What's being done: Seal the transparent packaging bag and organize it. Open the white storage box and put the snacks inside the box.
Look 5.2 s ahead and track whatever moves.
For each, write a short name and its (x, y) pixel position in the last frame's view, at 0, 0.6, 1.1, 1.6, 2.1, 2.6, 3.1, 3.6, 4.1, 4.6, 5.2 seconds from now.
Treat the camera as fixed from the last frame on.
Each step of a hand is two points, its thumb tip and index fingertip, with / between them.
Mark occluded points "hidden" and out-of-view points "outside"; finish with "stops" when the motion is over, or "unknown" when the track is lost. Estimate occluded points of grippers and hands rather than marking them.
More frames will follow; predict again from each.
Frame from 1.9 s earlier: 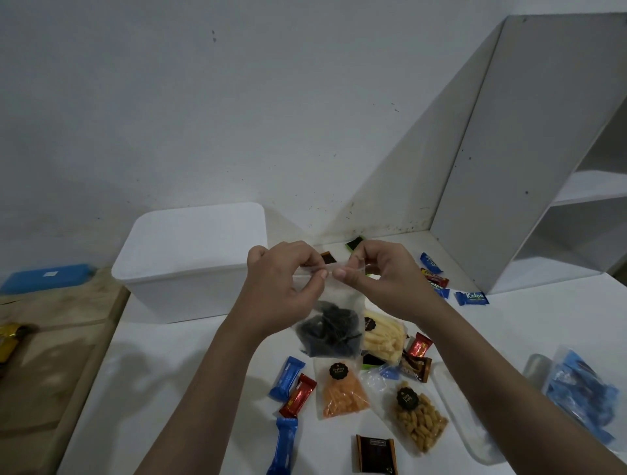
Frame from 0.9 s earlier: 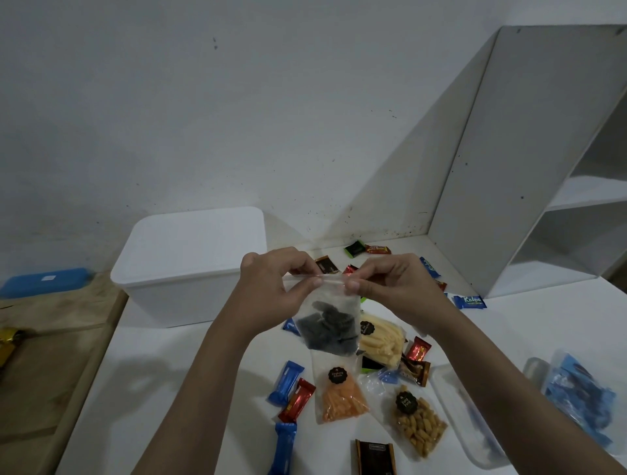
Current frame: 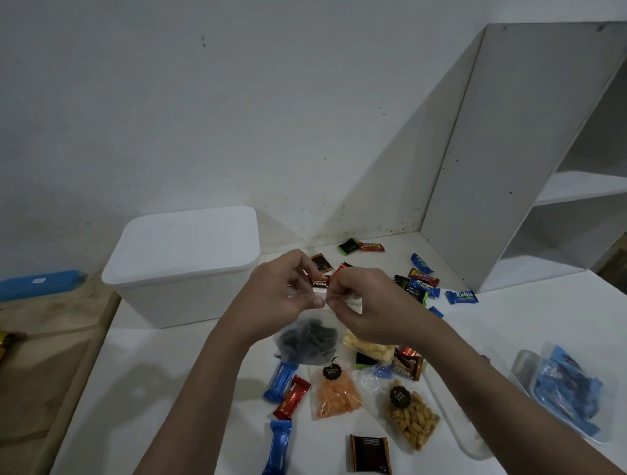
clear bag of dark cookies: (310, 333) (320, 322) (325, 343) (329, 351) (335, 345) (332, 334) (412, 307) (436, 312) stops
left hand: (325, 300)/(320, 280) (313, 271)/(290, 264) (329, 302)/(332, 313) (334, 323)/(342, 329) (322, 321)/(327, 329) (326, 298)/(332, 307) (403, 319)/(387, 316) (425, 314)/(412, 311) (372, 294)/(368, 289) (149, 283)/(138, 280) (120, 249)/(110, 262)
right hand: (328, 300)/(324, 301) (339, 283)/(336, 285) (324, 319)/(328, 322) (328, 305)/(333, 322) (335, 316)/(333, 325) (340, 343)/(343, 302) (426, 289)/(425, 292) (449, 311)/(461, 311) (400, 288)/(407, 276) (263, 263)/(279, 255) (244, 232)/(262, 245)

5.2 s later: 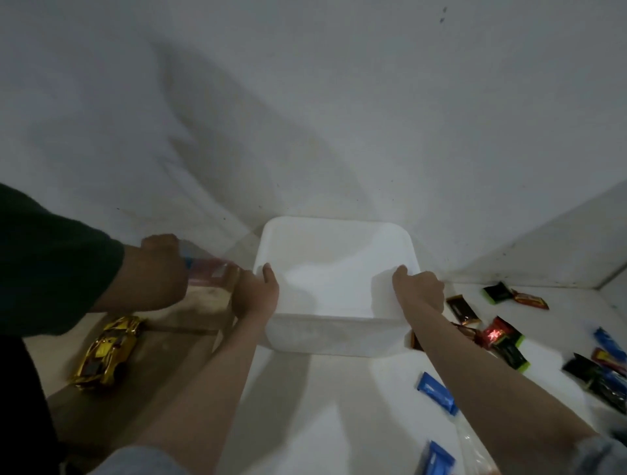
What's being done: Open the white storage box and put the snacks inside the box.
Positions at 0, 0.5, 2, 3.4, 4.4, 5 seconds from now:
clear bag of dark cookies: outside outside outside outside (544, 322) (534, 301)
white box lid: (336, 267) (340, 252) outside (332, 443) stops
clear bag of yellow sticks: (565, 444) (565, 444) (565, 444) (595, 424) (389, 266) (387, 283)
left hand: (266, 264)/(249, 272) (259, 261)/(262, 267) outside (590, 439)/(554, 424) (358, 264)/(368, 254) (369, 285)/(376, 276)
right hand: (404, 268)/(417, 285) (411, 259)/(422, 268) outside outside (543, 331)/(562, 321) (538, 312)/(550, 301)

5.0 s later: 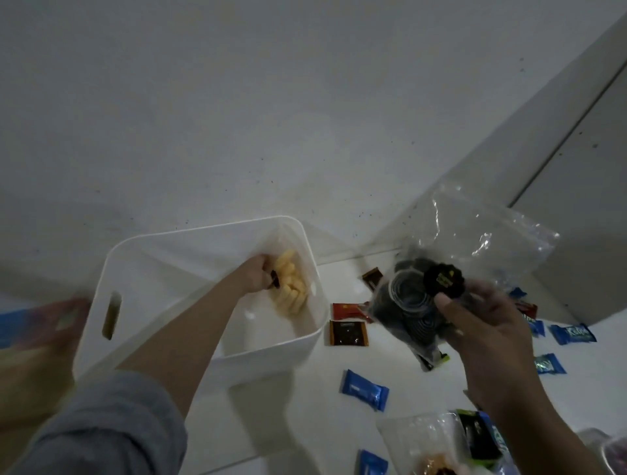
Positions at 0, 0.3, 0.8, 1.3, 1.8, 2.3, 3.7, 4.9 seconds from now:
clear bag of dark cookies: (436, 286) (308, 253) (244, 291) (258, 295) (264, 296) (270, 298) stops
clear bag of orange snacks: (433, 460) (433, 460) (433, 460) (433, 460) (433, 460) outside (207, 292) (241, 316)
clear bag of nuts: hidden hidden hidden hidden hidden outside (258, 275) (264, 306)
left hand: (272, 285)/(280, 272) (246, 266)/(252, 270) (242, 289)/(237, 296) (259, 285)/(247, 293) (279, 318)/(283, 308) outside (229, 273)/(186, 240) (250, 282)/(236, 276)
right hand: (440, 302)/(451, 286) (308, 252)/(333, 229) (253, 272)/(251, 277) (269, 257)/(282, 238) (400, 376)/(400, 341) outside (254, 259)/(260, 265) (260, 289)/(250, 288)

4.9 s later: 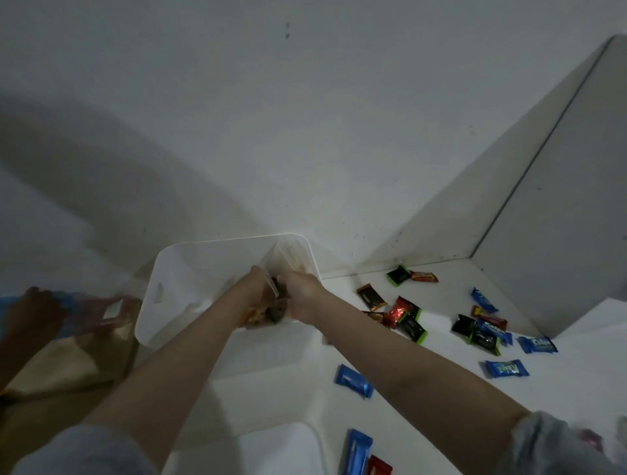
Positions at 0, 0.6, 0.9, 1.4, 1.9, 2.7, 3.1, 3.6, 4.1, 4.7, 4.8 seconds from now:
clear bag of orange snacks: (257, 313) (248, 302) (248, 302) (248, 302) (248, 302) (248, 302) (248, 302) (248, 302) hidden hidden hidden
clear bag of nuts: (277, 304) (266, 295) stops
clear container of red and blue snacks: outside outside outside outside outside outside (492, 373) (229, 301) (212, 332) (219, 336) (219, 337)
clear container of light blue packets: outside outside outside outside outside (611, 459) (482, 333) (223, 253) (210, 308) (216, 314) (215, 312)
left hand: (268, 281)/(257, 278) (404, 368)/(388, 342) (500, 446)/(466, 422) outside outside outside (475, 338)/(466, 357) (209, 251)/(201, 279) (204, 315)/(194, 316) (200, 305)/(195, 288) (197, 304)/(197, 297)
right hand: (278, 283)/(270, 282) (428, 346)/(422, 334) (528, 413)/(521, 391) outside outside outside (516, 323)/(503, 335) (249, 255)/(245, 261) (220, 294)/(209, 318) (230, 314)/(227, 315) (226, 311)/(224, 313)

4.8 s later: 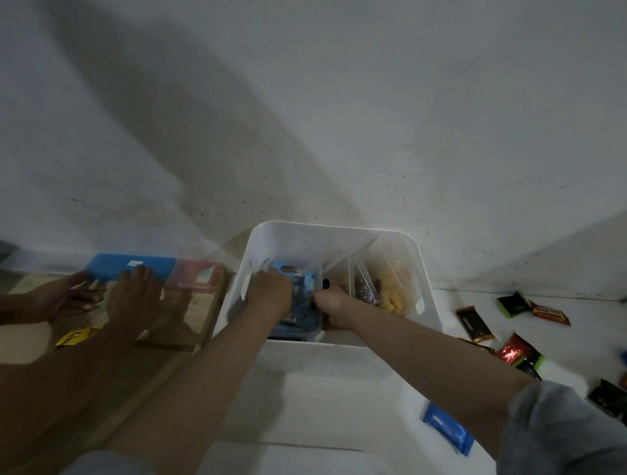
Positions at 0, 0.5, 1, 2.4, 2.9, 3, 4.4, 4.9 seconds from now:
clear container of light blue packets: (294, 299) (280, 288) stops
bunch of blue and red candies: outside outside outside (468, 408) (494, 453) (492, 455) hidden hidden
bunch of brown, red and blue candies: outside outside outside (585, 462) outside outside hidden hidden
left hand: (279, 288)/(279, 280) (329, 294)/(326, 297) outside (489, 418)/(454, 395) (509, 458)/(487, 448) (509, 450)/(491, 457) (377, 296)/(369, 309) (555, 453)/(496, 402)
right hand: (306, 302)/(302, 301) (371, 316)/(372, 310) outside outside/(560, 443) (593, 467)/(597, 464) (612, 455)/(615, 464) (419, 285)/(407, 290) (589, 424)/(605, 401)

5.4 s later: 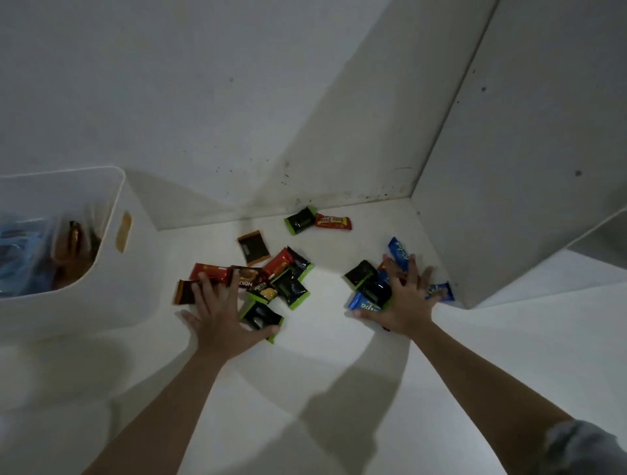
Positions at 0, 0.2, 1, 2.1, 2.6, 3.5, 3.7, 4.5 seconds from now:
bunch of red and brown candies: (218, 282) (216, 280) (253, 285) (36, 269) hidden hidden hidden hidden
bunch of blue and black-green candies: (385, 284) (370, 270) (351, 268) (55, 260) hidden hidden hidden hidden
bunch of brown, red and black candies: (276, 262) (276, 262) (276, 262) (276, 262) (276, 262) (259, 254) (259, 240) (257, 282)
bunch of black-green and orange candies: (315, 220) (315, 220) (315, 220) (315, 220) (315, 220) (313, 223) (309, 222) (318, 256)
left hand: (278, 328)/(233, 272) (265, 309)/(226, 260) (257, 294)/(248, 290) outside (32, 216)/(45, 224) (280, 276)/(255, 251) (274, 271)/(269, 237) (258, 297)/(251, 292)
right hand: (354, 312)/(388, 256) (342, 289)/(364, 245) (332, 278)/(346, 274) (11, 213)/(23, 238) (141, 236)/(134, 253) (288, 273)/(310, 217) (280, 258)/(287, 222) (303, 265)/(312, 262)

